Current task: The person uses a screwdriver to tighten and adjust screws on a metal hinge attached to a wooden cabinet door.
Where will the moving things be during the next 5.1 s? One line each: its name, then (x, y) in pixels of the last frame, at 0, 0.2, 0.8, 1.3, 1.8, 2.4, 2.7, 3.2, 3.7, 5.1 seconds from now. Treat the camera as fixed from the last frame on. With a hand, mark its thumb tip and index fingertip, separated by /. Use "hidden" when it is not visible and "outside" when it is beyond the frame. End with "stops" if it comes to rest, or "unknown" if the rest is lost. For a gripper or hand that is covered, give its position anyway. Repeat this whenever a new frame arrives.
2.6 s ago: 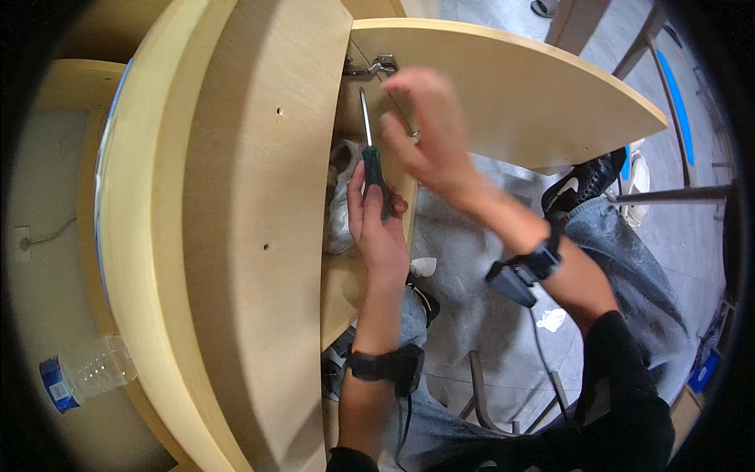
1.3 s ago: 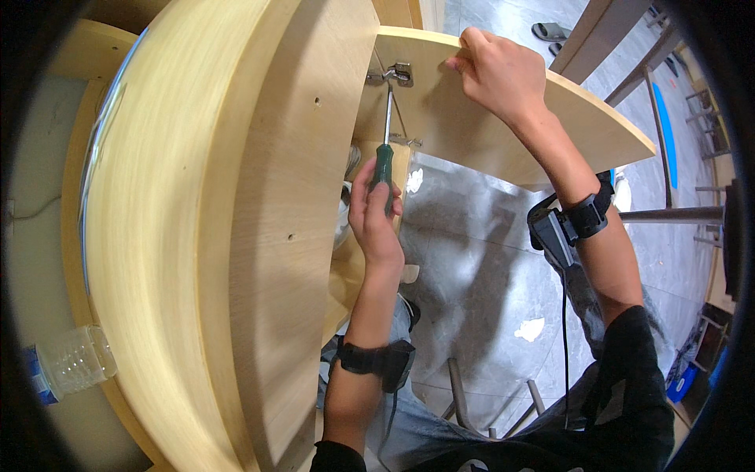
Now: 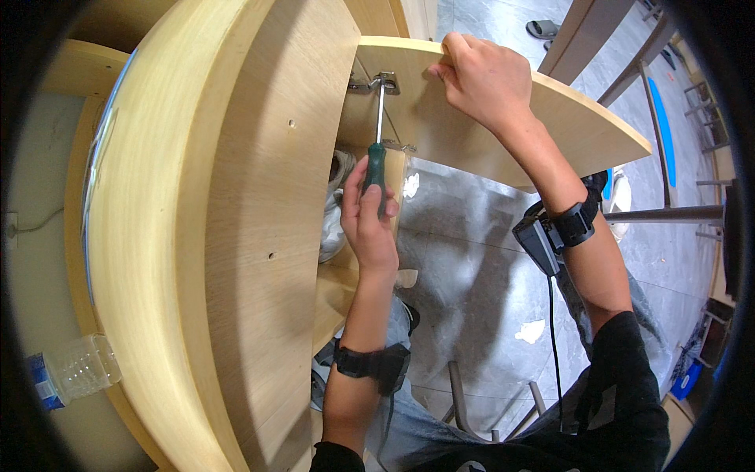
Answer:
green-handled screwdriver: (376, 152) (379, 151) (363, 149) (374, 152) (365, 148) (367, 149) (358, 149) (369, 169) (375, 159) (381, 156)
left hand: (375, 187)/(368, 161) (376, 186)/(369, 160) (376, 179)/(344, 160) (356, 180)/(372, 188) (336, 185)/(359, 187) (347, 186)/(360, 183) (364, 187)/(343, 174) (359, 186)/(354, 189) (367, 177)/(360, 182) (372, 178)/(385, 189)
right hand: (442, 65)/(464, 61) (442, 65)/(464, 61) (360, 163)/(370, 169) (370, 148)/(363, 157) (364, 154)/(358, 151) (369, 160)/(360, 148) (353, 164)/(348, 160) (366, 184)/(364, 176) (372, 175)/(368, 166) (383, 152)/(378, 154)

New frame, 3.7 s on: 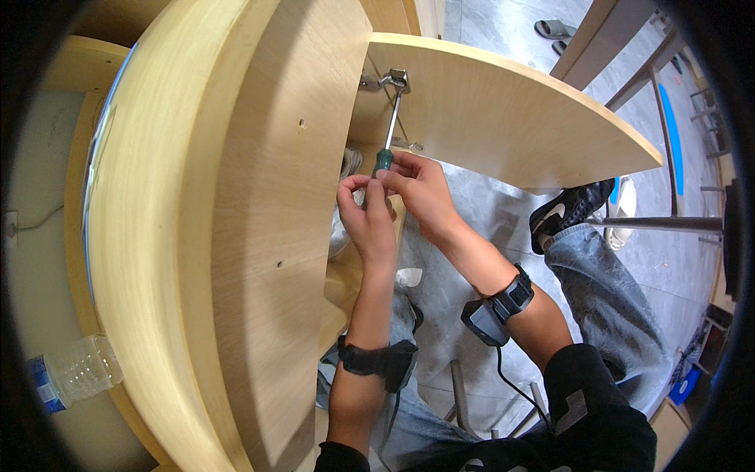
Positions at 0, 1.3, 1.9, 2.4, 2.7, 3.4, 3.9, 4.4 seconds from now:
green-handled screwdriver: (385, 158) (391, 155) (382, 157) (334, 159) (339, 151) (336, 149) (321, 147) (312, 149)
left hand: (376, 177)/(369, 181) (382, 178)/(394, 189) (390, 177)/(369, 179) (327, 184)/(341, 185) (333, 181)/(346, 179) (332, 178)/(344, 175) (328, 179)/(328, 168) (305, 190)/(308, 183)
right hand: (382, 174)/(378, 166) (393, 151)/(388, 153) (407, 179)/(400, 175) (370, 177)/(360, 174) (339, 165)/(340, 165) (338, 166)/(338, 169) (327, 165)/(325, 161) (308, 160)/(318, 170)

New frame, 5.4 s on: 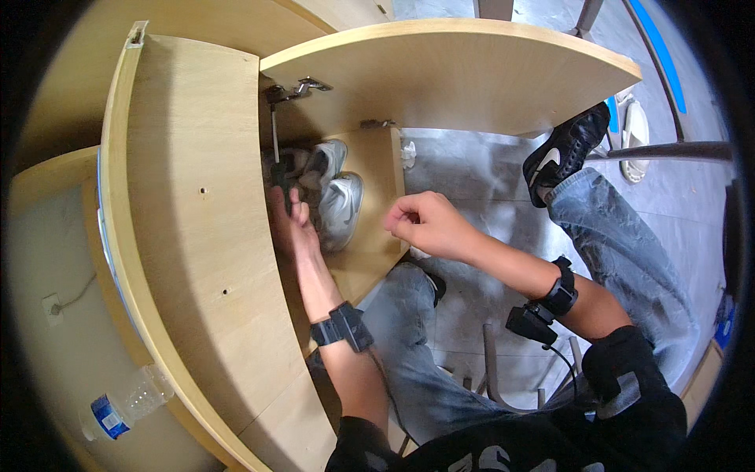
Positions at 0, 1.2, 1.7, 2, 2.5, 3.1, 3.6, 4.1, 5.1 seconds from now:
green-handled screwdriver: (278, 171) (282, 166) (277, 164) (304, 158) (381, 172) (415, 191) (444, 179) (446, 250) (392, 176)
wooden cabinet door: (448, 78) (448, 78) (448, 78) (448, 78) (430, 99) (435, 96) (425, 86) (435, 86) (426, 86)
left hand: (274, 190)/(280, 180) (276, 175)/(293, 167) (286, 169)/(292, 176) (305, 165)/(317, 173) (384, 176)/(390, 186) (421, 203)/(429, 210) (445, 189)/(453, 199) (448, 259)/(453, 266) (400, 182)/(411, 191)
right hand: (392, 224)/(393, 224) (446, 228)/(442, 228) (442, 224)/(437, 222) (511, 61)/(506, 25) (512, 93)/(536, 73) (513, 75)/(536, 57) (521, 65)/(553, 48) (506, 50)/(527, 33) (531, 65)/(561, 52)

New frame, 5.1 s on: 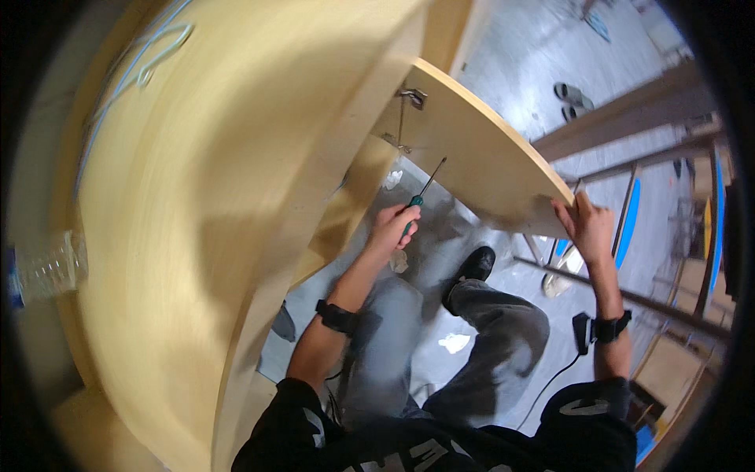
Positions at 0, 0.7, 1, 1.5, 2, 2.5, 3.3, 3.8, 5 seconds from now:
green-handled screwdriver: (416, 201) (438, 199) (421, 181) (412, 202) (417, 149) (412, 220) (432, 253) (446, 243) (422, 169)
wooden cabinet door: (484, 159) (488, 164) (493, 153) (504, 156) stops
left hand: (422, 210)/(422, 220) (442, 212)/(439, 214) (423, 195)/(430, 199) (405, 209)/(418, 217) (381, 206)/(403, 211) (399, 219)/(418, 231) (421, 252)/(434, 264) (428, 244)/(441, 254) (417, 190)/(414, 171)
right hand: (560, 204)/(581, 210) (565, 205)/(586, 213) (574, 207)/(592, 215) (582, 216)/(591, 213) (373, 263)/(393, 261) (516, 295)/(522, 297) (678, 352)/(677, 356) (523, 183)/(541, 179) (452, 136)/(446, 134)

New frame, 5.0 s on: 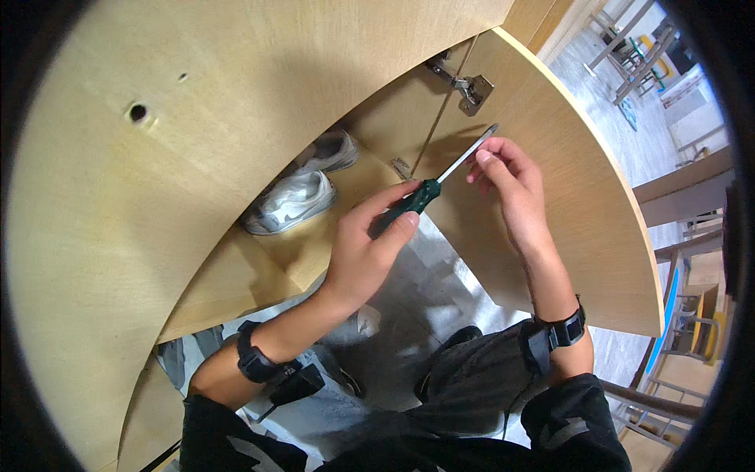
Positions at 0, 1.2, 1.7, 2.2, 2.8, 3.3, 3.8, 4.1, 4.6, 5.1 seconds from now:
green-handled screwdriver: (428, 190) (416, 157) (401, 132) (383, 142) (385, 135) (378, 138) (380, 141) (379, 137) (379, 135) (386, 141)
left hand: (414, 218)/(415, 191) (397, 189)/(406, 152) (370, 139)/(365, 136) (350, 200)/(335, 150) (329, 172)/(338, 186) (333, 199)/(325, 194) (335, 199)/(326, 195) (336, 197)/(328, 193) (336, 196)/(327, 191) (346, 200)/(333, 197)
right hand: (484, 151)/(473, 148) (429, 171)/(414, 164) (405, 152)/(389, 137) (383, 126)/(378, 139) (390, 124)/(368, 117) (387, 123)/(365, 134) (386, 123)/(366, 136) (388, 123)/(368, 135) (389, 121)/(368, 135) (395, 126)/(374, 140)

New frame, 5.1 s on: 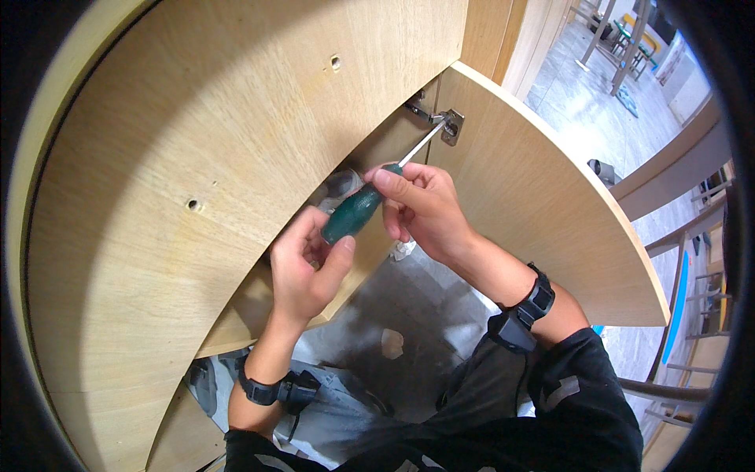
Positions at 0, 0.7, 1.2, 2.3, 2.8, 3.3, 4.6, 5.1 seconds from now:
green-handled screwdriver: (380, 184) (386, 177) (388, 176) (381, 171) (381, 172) (376, 174) (332, 202) (339, 198)
left hand: (352, 238)/(342, 236) (333, 221)/(348, 250) (346, 221)/(352, 236) (326, 206)/(347, 234) (339, 210)/(351, 227) (326, 206)/(342, 234) (267, 235)/(293, 253) (274, 234)/(295, 246)
right hand: (384, 172)/(370, 183) (391, 171)/(369, 166) (397, 165)/(374, 166) (386, 172)/(371, 165) (406, 162)/(375, 167) (464, 116)/(433, 103) (458, 114)/(456, 113) (458, 116)/(452, 117)

